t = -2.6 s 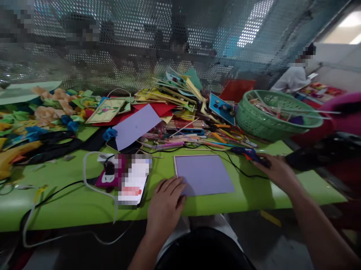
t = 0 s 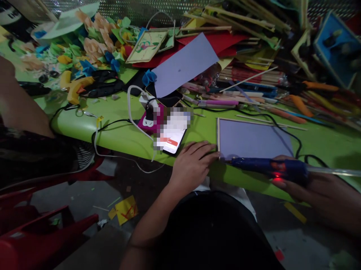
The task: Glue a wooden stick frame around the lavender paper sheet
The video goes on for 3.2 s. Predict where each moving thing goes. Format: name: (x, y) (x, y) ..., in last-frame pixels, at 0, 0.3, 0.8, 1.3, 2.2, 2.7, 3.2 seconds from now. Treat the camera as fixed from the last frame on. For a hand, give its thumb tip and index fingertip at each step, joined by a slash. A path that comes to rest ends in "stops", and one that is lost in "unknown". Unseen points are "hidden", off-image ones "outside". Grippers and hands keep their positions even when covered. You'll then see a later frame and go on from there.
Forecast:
right hand: (272, 182)/(276, 190) (272, 181)/(266, 181) (275, 180)/(274, 185) (286, 184)/(273, 184) (283, 184)/(271, 183) unknown

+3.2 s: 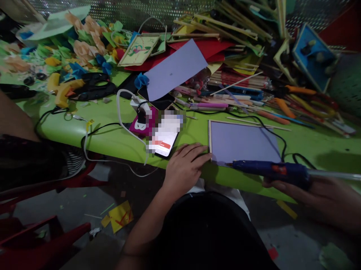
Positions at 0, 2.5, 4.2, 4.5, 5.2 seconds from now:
dark blue hot glue gun: hidden (286, 175) (294, 176) (296, 176) (300, 177)

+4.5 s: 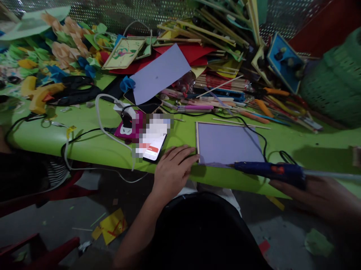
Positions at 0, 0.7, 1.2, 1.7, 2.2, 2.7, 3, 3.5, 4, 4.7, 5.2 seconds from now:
dark blue hot glue gun: (276, 172) (279, 173) (280, 174) (285, 175) (287, 176) (290, 176) (291, 177) (289, 177) (288, 177) (294, 178) (295, 179)

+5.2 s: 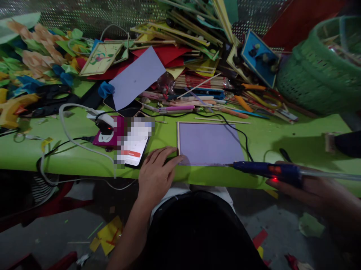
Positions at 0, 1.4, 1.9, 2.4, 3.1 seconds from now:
dark blue hot glue gun: (272, 171) (280, 173) (286, 173) (285, 173) hidden
right hand: (272, 176)/(274, 180) (275, 179)/(276, 180) (281, 179)/(286, 187) (278, 179)/(280, 171) unknown

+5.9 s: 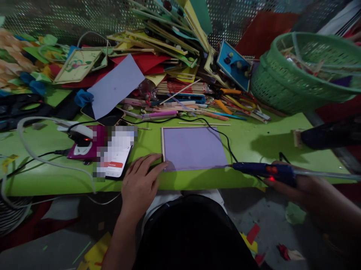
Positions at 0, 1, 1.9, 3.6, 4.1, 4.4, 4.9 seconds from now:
dark blue hot glue gun: (269, 171) (275, 167) (270, 135) hidden hidden hidden (269, 136)
thin wooden stick: (204, 124) (204, 124) (204, 124) (193, 172) (193, 174) (193, 174) (194, 170)
left hand: (153, 172)/(168, 162) (154, 172)/(168, 162) (153, 170)/(166, 163) (159, 170)/(164, 159) (159, 170)/(164, 159) (160, 169)/(164, 159) (165, 166)/(164, 159)
right hand: (264, 180)/(265, 175) (267, 176)/(276, 180) (271, 134)/(276, 141) unknown

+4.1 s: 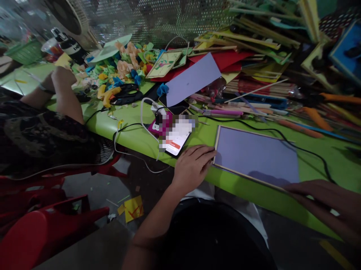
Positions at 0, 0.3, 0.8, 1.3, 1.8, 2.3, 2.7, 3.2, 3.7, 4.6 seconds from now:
thin wooden stick: (250, 178) (250, 178) (251, 175) (250, 174) (260, 176) (255, 175) (253, 176) (252, 177) (245, 174) (258, 182)
left hand: (210, 160)/(217, 153) (211, 160)/(217, 153) (218, 159)/(218, 153) (216, 158)/(217, 151) (216, 157)/(217, 150) (216, 157)/(218, 151) (216, 158)/(217, 152) (214, 164)/(220, 160) (218, 170)/(223, 164) (213, 160)/(214, 153)

